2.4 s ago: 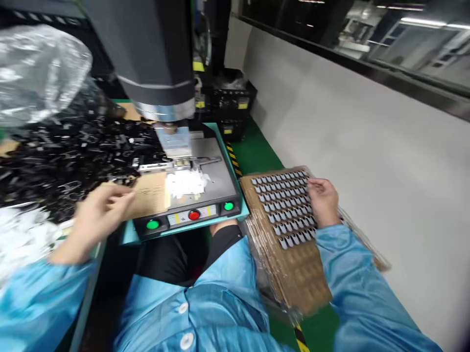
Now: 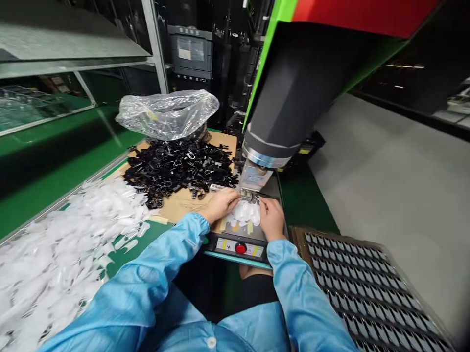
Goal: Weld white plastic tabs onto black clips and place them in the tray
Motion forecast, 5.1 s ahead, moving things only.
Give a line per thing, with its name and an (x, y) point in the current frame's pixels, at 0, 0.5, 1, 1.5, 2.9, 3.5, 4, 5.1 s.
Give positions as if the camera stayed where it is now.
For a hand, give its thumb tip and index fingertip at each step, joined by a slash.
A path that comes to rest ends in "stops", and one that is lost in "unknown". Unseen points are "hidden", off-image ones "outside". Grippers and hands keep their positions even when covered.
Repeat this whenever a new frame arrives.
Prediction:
black plastic clip: hidden hidden hidden (198, 195) (250, 194) (248, 194) hidden (253, 200)
black plastic clip: hidden hidden hidden (192, 195) (244, 193) (243, 193) hidden (233, 196)
white plastic tab: (258, 199) (247, 195) hidden hidden hidden hidden hidden hidden
left hand: (239, 199)/(241, 199) (242, 200)/(243, 198) (203, 195)/(203, 187) (189, 196)/(196, 195) (243, 196)/(246, 193) (218, 219)/(218, 203) (203, 238)/(209, 213) (236, 201)/(233, 182)
right hand: (261, 202)/(257, 198) (246, 201)/(244, 193) (228, 201)/(226, 193) (200, 198)/(201, 195) (249, 203)/(248, 191) (271, 228)/(269, 217) (281, 256)/(278, 237) (254, 203)/(260, 190)

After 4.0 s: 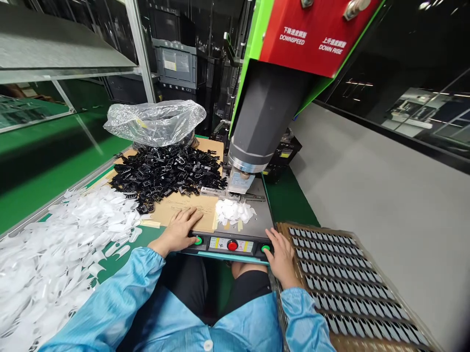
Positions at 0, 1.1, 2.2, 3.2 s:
black plastic clip: hidden (242, 199) (237, 240) (241, 249)
black plastic clip: hidden (224, 196) (230, 239) (228, 247)
white plastic tab: hidden hidden (234, 239) (241, 250)
white plastic tab: hidden hidden (232, 239) (226, 247)
left hand: (197, 238)/(202, 214) (227, 200)/(224, 184) (231, 246)/(229, 236) (226, 247)/(231, 237)
right hand: (269, 248)/(265, 231) (243, 202)/(248, 190) (234, 245)/(236, 234) (243, 249)/(241, 238)

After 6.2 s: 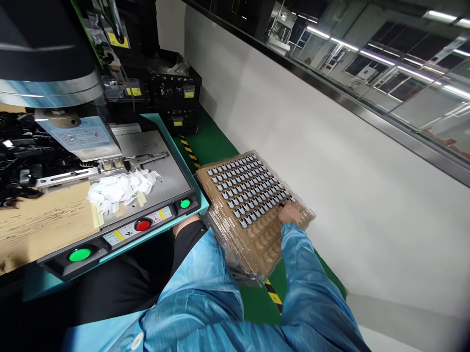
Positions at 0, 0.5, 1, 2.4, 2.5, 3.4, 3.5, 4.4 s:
white plastic tab: hidden hidden hidden (156, 158) (147, 156) (116, 159) (101, 159) hidden
white plastic tab: hidden hidden hidden (100, 165) (108, 161) (106, 161) (93, 161) hidden

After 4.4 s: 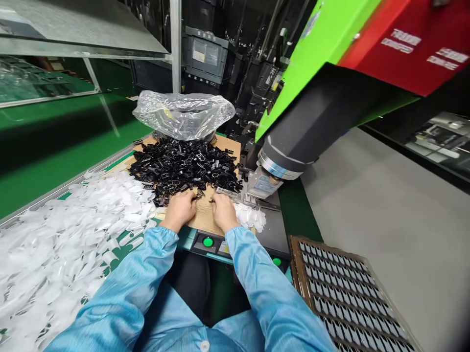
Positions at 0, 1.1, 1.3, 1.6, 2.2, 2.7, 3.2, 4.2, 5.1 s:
black plastic clip: (211, 199) (257, 202) hidden hidden hidden (264, 208) (262, 206) (268, 255) (278, 271)
black plastic clip: (195, 197) (252, 200) hidden hidden hidden (245, 199) (250, 201) (251, 247) (248, 257)
white plastic tab: hidden hidden hidden hidden hidden hidden hidden (255, 249) (264, 264)
white plastic tab: hidden hidden hidden hidden hidden hidden hidden (253, 249) (247, 257)
left hand: (196, 200)/(197, 198) (231, 221)/(232, 205) (209, 245)/(219, 223) unknown
right hand: (217, 203)/(212, 199) (274, 233)/(276, 220) (277, 268)/(280, 248) (275, 272)/(279, 253) (279, 257)/(280, 248) (257, 208)/(264, 197) (254, 205)/(259, 195) (254, 255)/(256, 244) (266, 265)/(263, 251)

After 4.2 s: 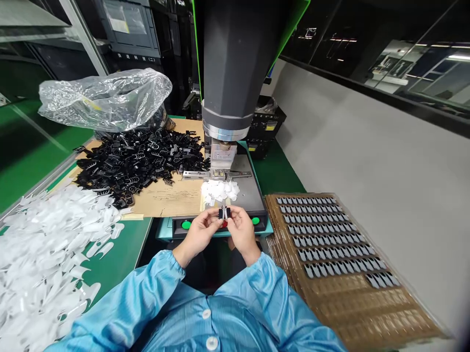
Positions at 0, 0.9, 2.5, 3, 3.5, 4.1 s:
black plastic clip: (228, 212) (233, 221) (371, 290) (375, 284) (373, 282) (369, 278)
black plastic clip: (221, 212) (221, 221) hidden hidden hidden (362, 279)
white plastic tab: (226, 213) (233, 222) hidden hidden hidden hidden
white plastic tab: (223, 213) (220, 222) hidden hidden hidden hidden
right hand: (226, 218)/(227, 208) (235, 222)/(232, 212) (368, 292)/(371, 286) (361, 293)/(364, 280) (336, 252)/(336, 245) (231, 198)/(230, 194)

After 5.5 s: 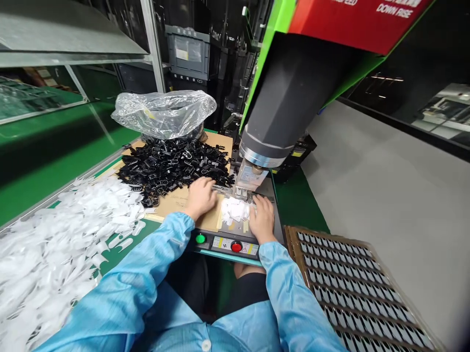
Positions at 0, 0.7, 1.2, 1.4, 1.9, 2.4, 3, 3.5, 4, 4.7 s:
black plastic clip: hidden (200, 200) (200, 198) (196, 199) (207, 199) (251, 195) (246, 197) (245, 192) hidden hidden
black plastic clip: hidden hidden (194, 204) (191, 203) (191, 207) (227, 194) (240, 195) (239, 192) hidden hidden
left hand: (217, 192)/(216, 182) (196, 212)/(200, 204) (195, 209)/(194, 206) (191, 205)/(192, 205) (192, 211)/(193, 208) (224, 198)/(226, 195) (238, 199)/(239, 192) (200, 236)/(208, 218) (202, 235)/(209, 217) (231, 220)/(226, 202)
right hand: (251, 206)/(251, 197) (240, 209)/(238, 202) (203, 201)/(200, 194) (199, 201)/(195, 195) (210, 203)/(206, 199) (253, 200)/(250, 194) (248, 203)/(248, 193) (276, 255)/(275, 238) (272, 245)/(273, 232) (240, 213)/(254, 202)

